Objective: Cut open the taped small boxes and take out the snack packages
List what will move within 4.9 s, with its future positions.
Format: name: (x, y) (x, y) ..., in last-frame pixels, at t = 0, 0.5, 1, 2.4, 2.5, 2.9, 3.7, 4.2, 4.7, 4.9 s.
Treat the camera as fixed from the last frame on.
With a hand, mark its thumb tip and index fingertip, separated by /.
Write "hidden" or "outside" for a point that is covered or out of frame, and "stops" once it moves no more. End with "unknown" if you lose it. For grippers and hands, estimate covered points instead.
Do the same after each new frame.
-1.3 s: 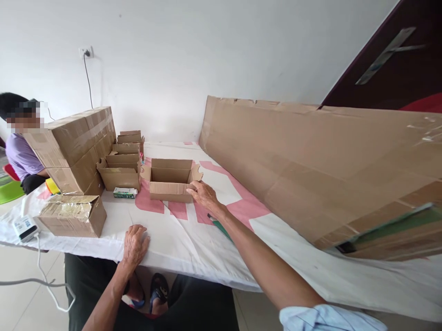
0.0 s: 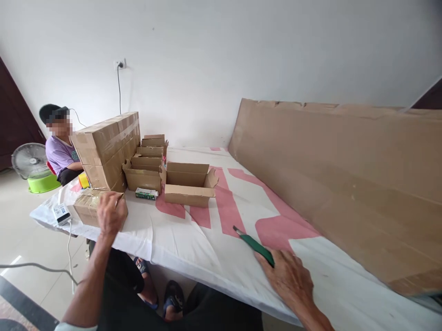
taped small cardboard box: (97, 207) (106, 209) (154, 226) (162, 230) stops
green utility knife: (256, 246) (255, 244) (213, 232) (201, 238) (204, 239) (204, 235) (163, 224) (158, 219) (157, 220) (165, 219)
left hand: (122, 200)/(123, 196) (94, 198)/(87, 195) (132, 217)/(129, 211) (135, 230)/(140, 217) (136, 232)/(140, 217) (136, 235)/(140, 221) stops
right hand: (260, 252)/(262, 251) (261, 251)/(262, 252) (218, 238)/(214, 238) (202, 246)/(197, 245) (205, 245)/(200, 247) (205, 241)/(201, 235) (169, 227)/(164, 228) (164, 217)/(168, 224) (163, 217)/(169, 222) (170, 217)/(177, 222)

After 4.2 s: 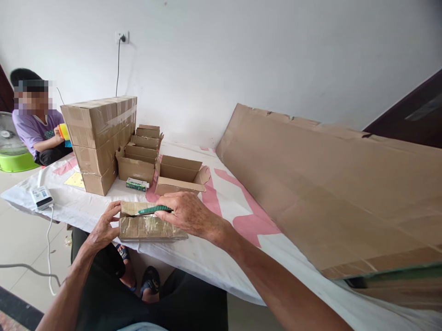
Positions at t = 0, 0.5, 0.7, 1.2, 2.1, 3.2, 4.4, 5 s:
taped small cardboard box: (151, 222) (151, 223) (152, 222) (157, 222) (160, 221) (163, 219) (169, 222) (164, 223)
green utility knife: (153, 210) (155, 210) (164, 209) (186, 212) (242, 221) (250, 247) stops
left hand: (126, 227)/(132, 211) (124, 227)/(131, 209) (124, 226)/(132, 208) (128, 226)/(135, 209) (133, 221)/(137, 200) (148, 219)/(142, 195) (139, 205)/(140, 189) (142, 219)/(136, 201)
right hand: (160, 208)/(162, 216) (158, 208)/(163, 213) (165, 208)/(171, 213) (185, 209)/(186, 214) (238, 223)/(230, 217) (178, 218)/(182, 197) (185, 213)/(187, 218) (180, 219)/(180, 220)

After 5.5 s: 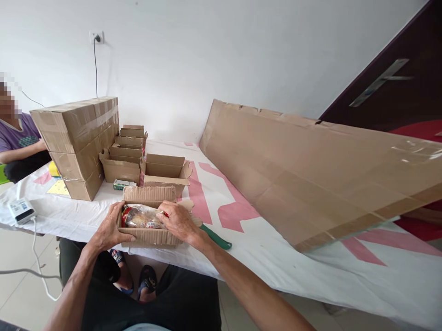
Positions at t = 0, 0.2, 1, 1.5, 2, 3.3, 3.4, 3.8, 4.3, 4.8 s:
taped small cardboard box: (148, 223) (148, 226) (157, 225) stops
red and clear rice cracker package: (143, 217) (145, 214) (159, 194) (163, 192) (166, 189) (152, 176) (152, 174) (155, 183) (150, 189) (151, 186)
left hand: (135, 237)/(128, 201) (134, 236)/(123, 199) (128, 205)/(120, 189) (129, 194)/(126, 192) (130, 196)/(125, 196) (128, 175)/(127, 180) (128, 176)/(127, 180) (133, 181)/(134, 182) (131, 178)/(131, 178) (129, 172)/(130, 176)
right hand: (160, 213)/(162, 220) (162, 208)/(162, 215) (178, 186)/(182, 195) (177, 182)/(180, 190) (176, 175)/(178, 183) (172, 168)/(185, 152) (168, 174)/(175, 161) (158, 186)/(160, 175) (154, 192)/(155, 172) (157, 194)/(156, 178)

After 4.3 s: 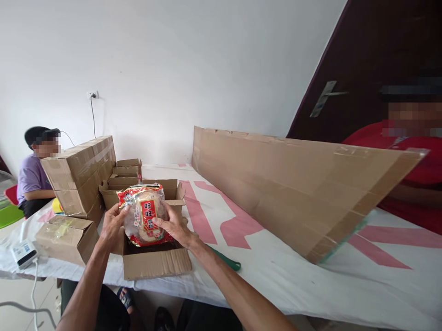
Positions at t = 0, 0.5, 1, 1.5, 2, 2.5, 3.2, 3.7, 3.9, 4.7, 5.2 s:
red and clear rice cracker package: (144, 215) (146, 213) (151, 205) (149, 206) (148, 207) (148, 206) (151, 204) (152, 203) (152, 202) (153, 199) (149, 202)
left hand: (130, 207)/(131, 207) (128, 201)/(130, 205) (142, 228)/(140, 219) (139, 233)/(139, 221) (138, 232)/(138, 222) (138, 232)/(138, 222) (144, 227)/(141, 219) (145, 232)/(145, 216) (144, 231)/(142, 215) (144, 229)/(142, 221) (139, 232)/(138, 229)
right hand: (152, 218)/(152, 199) (155, 220)/(154, 204) (160, 211)/(160, 204) (160, 211)/(160, 204) (161, 211)/(160, 206) (161, 210)/(160, 205) (163, 210)/(160, 200) (163, 209)/(162, 200) (162, 210)/(162, 201) (162, 208)/(164, 195) (159, 211)/(162, 195)

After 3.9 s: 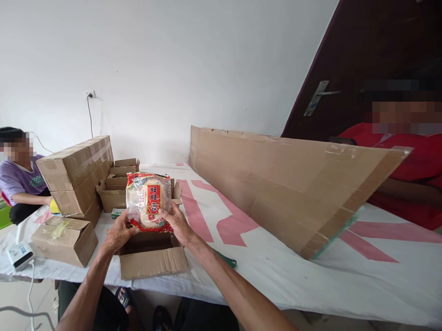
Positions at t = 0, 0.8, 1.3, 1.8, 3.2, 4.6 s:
left hand: (141, 230)/(139, 215) (142, 228)/(139, 221) (136, 232)/(135, 229) (137, 230)/(135, 225) (136, 221)/(134, 221) (135, 222)/(132, 223)

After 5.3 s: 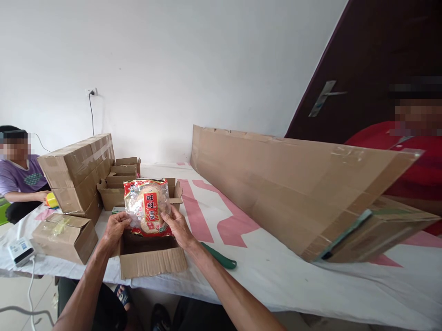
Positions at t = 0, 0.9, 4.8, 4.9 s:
taped small cardboard box: (153, 249) (164, 255) (152, 266) (152, 266)
red and clear rice cracker package: (147, 208) (180, 183) (215, 213) (214, 213)
small green and white carton: (117, 210) (117, 210) (135, 182) (129, 184)
left hand: (136, 220)/(133, 221) (157, 281)/(153, 275) (138, 178)/(136, 179) (139, 172)/(137, 175)
right hand: (161, 212)/(159, 206) (192, 189)/(190, 189) (223, 215)/(221, 218) (223, 215)/(221, 218)

